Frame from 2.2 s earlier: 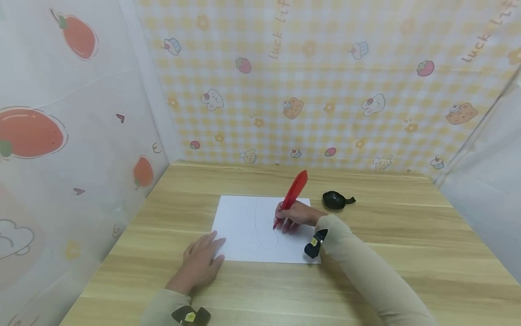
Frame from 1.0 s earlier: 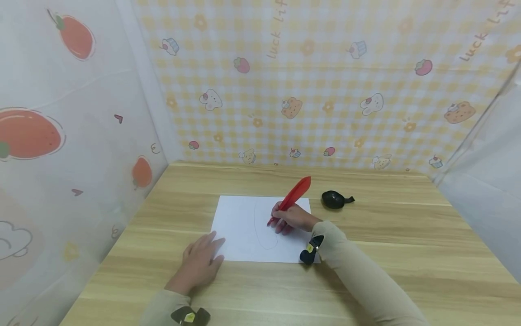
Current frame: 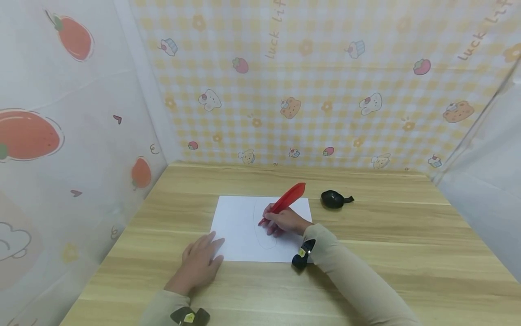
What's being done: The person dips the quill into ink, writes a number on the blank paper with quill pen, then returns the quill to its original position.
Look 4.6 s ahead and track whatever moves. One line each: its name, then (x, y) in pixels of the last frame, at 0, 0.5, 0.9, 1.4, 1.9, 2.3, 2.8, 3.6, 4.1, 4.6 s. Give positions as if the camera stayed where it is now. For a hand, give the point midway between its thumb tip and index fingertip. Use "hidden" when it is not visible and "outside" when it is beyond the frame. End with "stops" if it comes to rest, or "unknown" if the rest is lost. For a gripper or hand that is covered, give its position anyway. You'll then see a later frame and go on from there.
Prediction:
red feather quill pen: (282, 203) (281, 204) (281, 205) (280, 206) (280, 207) (279, 207) (279, 206) (291, 198) (307, 194) (327, 192)
right hand: (261, 217) (259, 219) (258, 219) (257, 221) (257, 221) (257, 221) (257, 219) (268, 210) (282, 204) (300, 199)

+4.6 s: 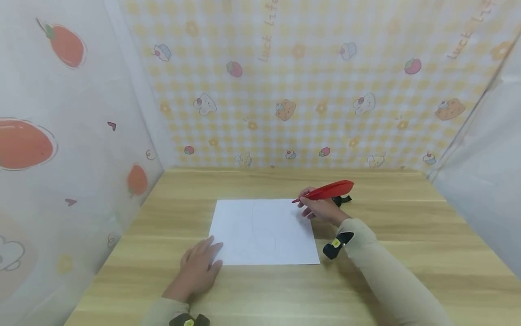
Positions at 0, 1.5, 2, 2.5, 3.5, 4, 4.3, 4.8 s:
red feather quill pen: (324, 192) (358, 198) (362, 203) (359, 209) (355, 220) (356, 225) stops
right hand: (297, 200) (334, 193) (341, 194) (345, 197) (346, 204) stops

